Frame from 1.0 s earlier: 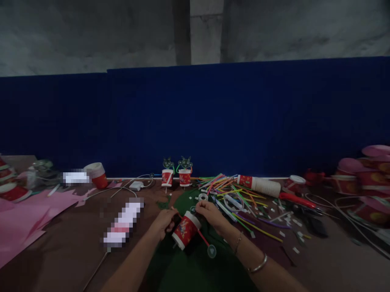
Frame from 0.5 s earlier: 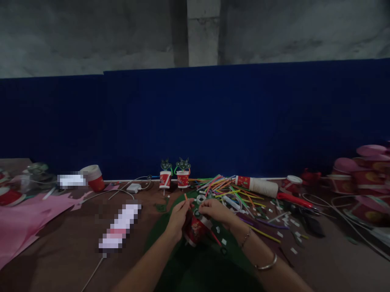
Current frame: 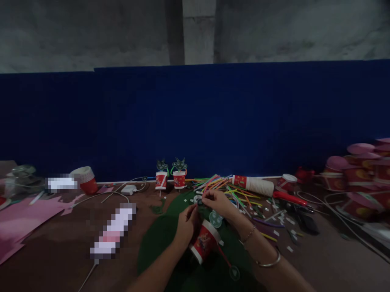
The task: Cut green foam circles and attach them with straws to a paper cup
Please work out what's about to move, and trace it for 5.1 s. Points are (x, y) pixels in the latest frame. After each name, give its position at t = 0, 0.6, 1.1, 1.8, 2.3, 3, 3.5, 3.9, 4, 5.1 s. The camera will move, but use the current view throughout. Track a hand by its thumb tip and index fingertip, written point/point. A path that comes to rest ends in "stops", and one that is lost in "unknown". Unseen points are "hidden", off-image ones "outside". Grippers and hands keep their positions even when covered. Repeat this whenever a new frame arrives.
red paper cup with straws and green foam circles: (205, 242) (206, 248) (206, 249) (201, 240) (204, 232) (206, 226) (201, 211) (201, 212) (201, 212) (206, 225)
left hand: (200, 208)/(201, 205) (203, 211)/(205, 211) (201, 208)/(200, 220) (192, 203)/(193, 211) (187, 200)/(188, 206) (193, 202)/(191, 207) (185, 197)/(184, 205) (185, 198)/(183, 204) (185, 198)/(184, 204) (195, 202)/(195, 206)
right hand: (203, 201)/(203, 201) (204, 202)/(201, 204) (203, 203)/(201, 205) (204, 223)/(215, 225) (207, 219)/(208, 224) (205, 219)/(200, 218) (220, 194)/(224, 196) (219, 193)/(220, 194) (218, 191)/(218, 193) (208, 198)/(207, 200)

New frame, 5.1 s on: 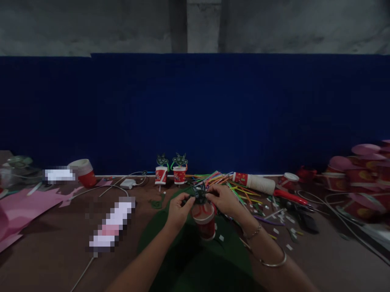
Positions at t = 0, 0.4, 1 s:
right hand: (208, 195)/(207, 197) (206, 195)/(202, 189) (206, 197)/(202, 190)

